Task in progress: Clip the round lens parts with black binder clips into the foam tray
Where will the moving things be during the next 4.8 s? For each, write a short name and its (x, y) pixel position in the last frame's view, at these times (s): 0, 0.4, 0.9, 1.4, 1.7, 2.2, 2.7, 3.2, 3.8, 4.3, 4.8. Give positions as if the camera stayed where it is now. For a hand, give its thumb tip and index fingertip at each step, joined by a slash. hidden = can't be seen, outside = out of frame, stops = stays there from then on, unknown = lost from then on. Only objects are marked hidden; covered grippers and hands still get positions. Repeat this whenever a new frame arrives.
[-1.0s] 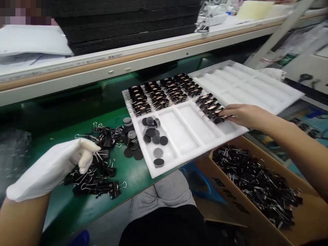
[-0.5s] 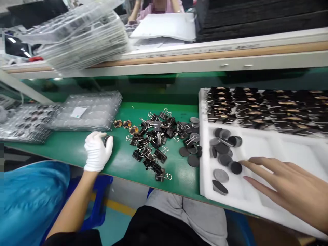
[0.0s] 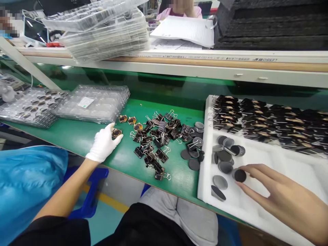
gold-rimmed round lens part: (116, 133) (122, 137) (129, 141) (138, 147) (139, 145) (202, 134) (215, 132) (227, 130) (216, 140) (214, 144) (230, 128)
black round disc: (240, 176) (206, 166) (174, 157) (173, 159) (176, 157) (207, 135) (215, 133) (224, 131) (212, 143) (212, 147) (229, 131)
black binder clip: hidden hidden hidden hidden hidden hidden hidden hidden (210, 126) (211, 132) (218, 131)
left hand: (120, 135)/(113, 123) (152, 124)/(154, 118) (157, 120)/(157, 116) (135, 151)/(142, 141) (138, 149)/(143, 141) (193, 134)/(213, 118) (210, 138)/(220, 131) (193, 135)/(203, 137) (205, 129)/(192, 133) (209, 140)/(189, 135) (213, 135)/(194, 138)
right hand: (239, 180)/(240, 173) (218, 148)/(212, 148) (174, 161)/(171, 153) (173, 162)/(173, 159) (176, 160)/(173, 156) (212, 139)/(213, 132) (209, 137)/(209, 126) (228, 126)/(225, 126) (216, 139)/(212, 137) (214, 145)/(212, 141) (235, 125)/(229, 127)

